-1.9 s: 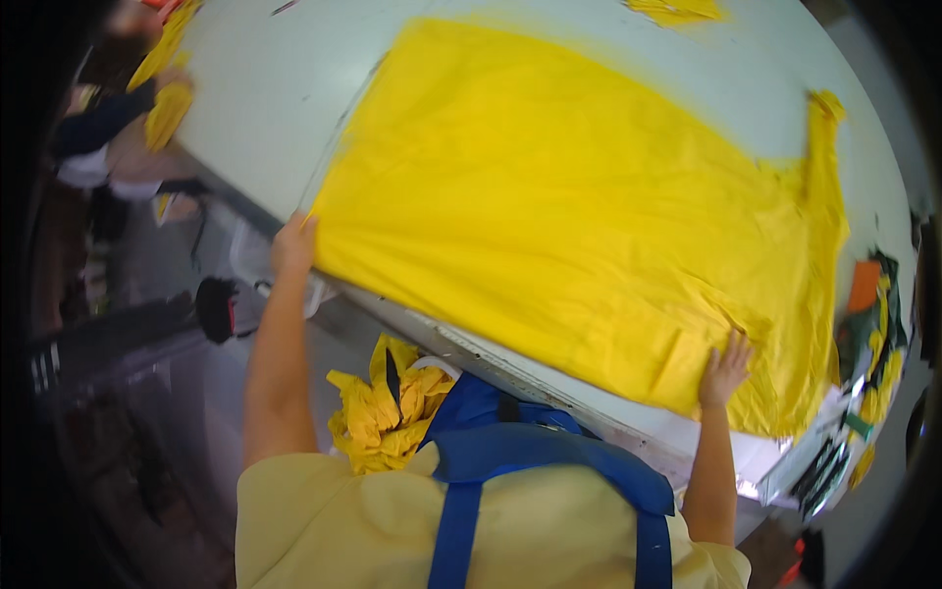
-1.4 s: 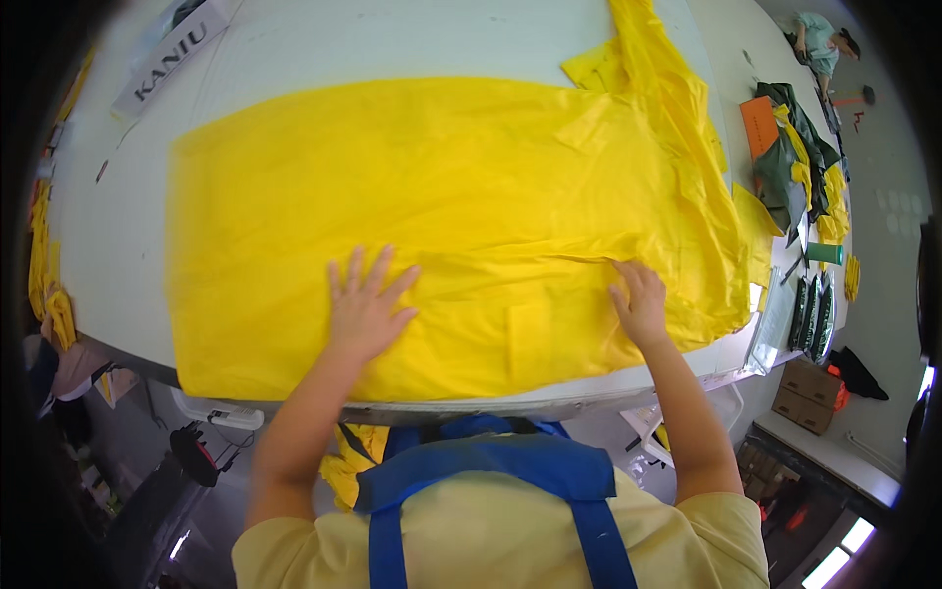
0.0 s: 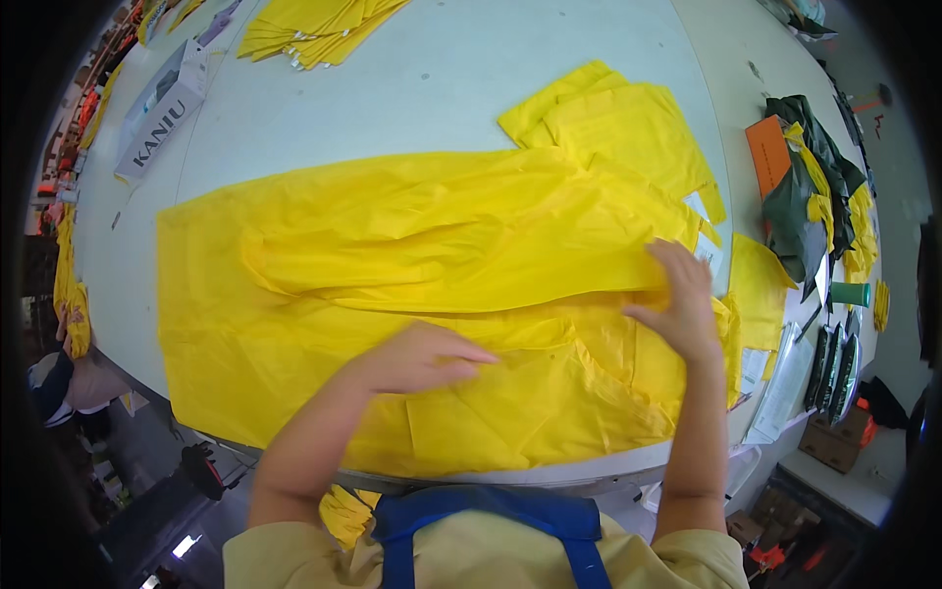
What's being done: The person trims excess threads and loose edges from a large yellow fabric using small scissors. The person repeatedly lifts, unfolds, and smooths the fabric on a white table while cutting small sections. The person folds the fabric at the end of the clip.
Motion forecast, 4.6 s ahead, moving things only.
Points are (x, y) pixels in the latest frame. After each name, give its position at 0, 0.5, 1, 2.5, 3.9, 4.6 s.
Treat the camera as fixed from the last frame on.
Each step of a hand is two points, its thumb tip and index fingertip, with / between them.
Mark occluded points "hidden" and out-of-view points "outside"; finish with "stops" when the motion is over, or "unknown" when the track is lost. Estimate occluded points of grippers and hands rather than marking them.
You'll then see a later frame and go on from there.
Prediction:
large yellow fabric garment: (442, 309) (411, 317) (359, 326) (351, 323) (366, 367) (445, 416)
left hand: (475, 362)/(494, 340) (327, 257)/(312, 220) (298, 268)/(260, 269) (254, 280)/(251, 259) (327, 340)/(336, 329) (389, 442)/(393, 431)
right hand: (627, 307)/(646, 255) (683, 288)/(683, 272) (531, 172)/(538, 137) (443, 280)/(442, 246) (428, 325)/(419, 301) (754, 382)/(747, 380)

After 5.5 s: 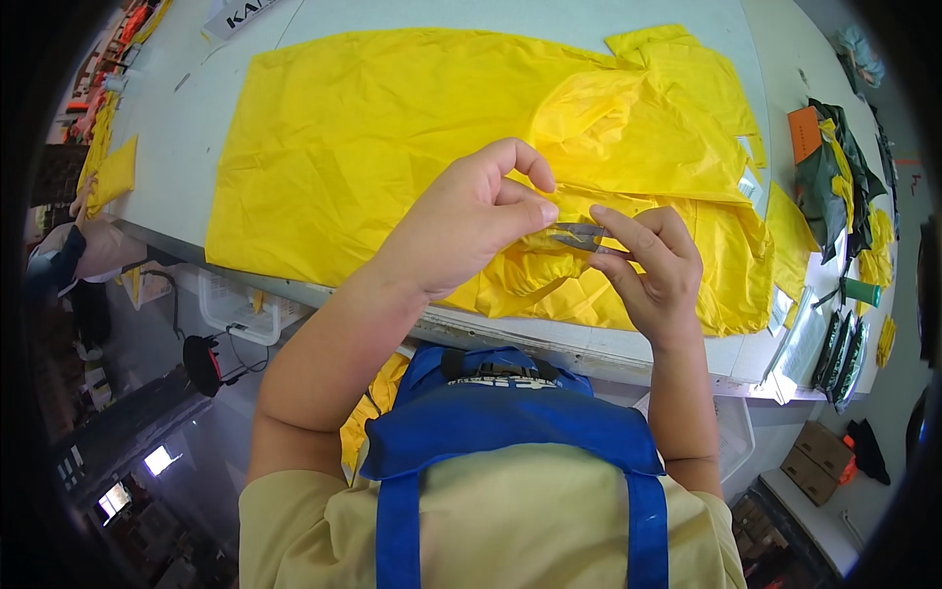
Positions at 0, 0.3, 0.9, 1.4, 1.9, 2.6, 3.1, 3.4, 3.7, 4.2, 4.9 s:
large yellow fabric garment: (478, 162) (479, 160) (478, 159) (474, 167) (478, 166) (487, 165) (489, 152) (489, 143) (515, 152) (469, 158) (441, 150)
small metal thread scissors: (583, 237) (595, 233) (626, 233) (598, 267) (595, 262) (595, 265) (598, 258) (600, 252) (725, 136) (744, 139) (744, 139)
left hand: (554, 210)/(543, 190) (554, 210)/(537, 191) (551, 205)/(535, 188) (541, 197)/(528, 180) (541, 191)/(527, 171) (546, 189)/(531, 171) (539, 177)/(525, 159) (537, 168)/(524, 149) (367, 98)/(376, 70) (361, 64)/(367, 51) (326, 96)/(331, 101)
right hand: (589, 259)/(602, 214) (594, 253)/(601, 211) (602, 254)/(619, 213) (592, 296)/(607, 250) (585, 293)/(611, 258) (582, 291)/(606, 263) (586, 286)/(609, 253) (587, 273)/(607, 248) (722, 139)/(725, 143) (603, 87)/(602, 72) (634, 75)/(639, 75)

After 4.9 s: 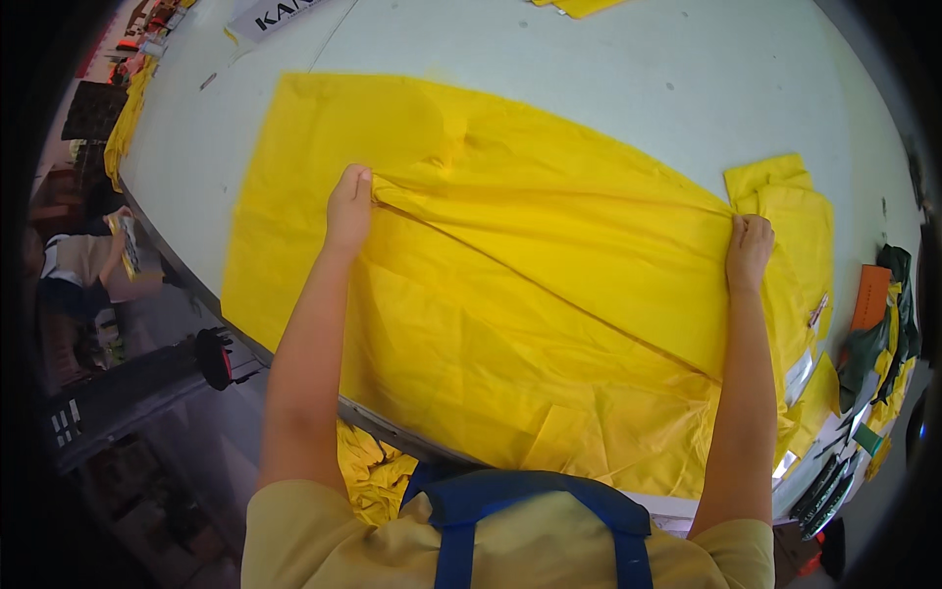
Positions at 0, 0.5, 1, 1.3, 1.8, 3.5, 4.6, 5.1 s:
large yellow fabric garment: (500, 287) (513, 281) (468, 385) (508, 398) (558, 392) (687, 500) (669, 447) (680, 432)
left hand: (365, 172)/(372, 177) (461, 105)/(468, 88) (325, 340)/(320, 350) (396, 399)/(392, 369) (429, 374)/(422, 340) unknown
right hand: (739, 218)/(744, 220) (742, 229)/(746, 215) (695, 505)/(696, 505) (627, 495)/(626, 490) (781, 398)/(783, 388) (509, 447)/(535, 409) (658, 491)/(651, 489) (727, 481)/(726, 473)

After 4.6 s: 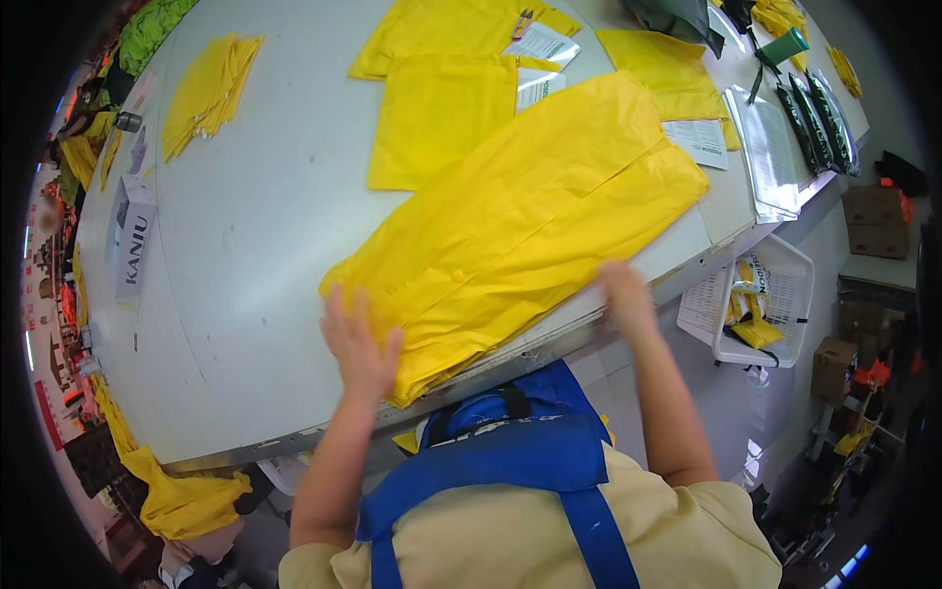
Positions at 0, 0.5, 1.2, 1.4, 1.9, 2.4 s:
large yellow fabric garment: (515, 236) (526, 218) (562, 202) (604, 167) (535, 216) (526, 227)
left hand: (399, 330)/(364, 294) (431, 353)/(406, 307) (596, 99)/(597, 85) (603, 67)/(583, 74) (567, 106)/(567, 84) (523, 135)/(516, 91)
right hand: (587, 278)/(588, 285) (666, 204)/(657, 201) (679, 192)/(657, 183) (678, 226)/(640, 210) (684, 222)/(674, 218) (631, 152)/(637, 166)

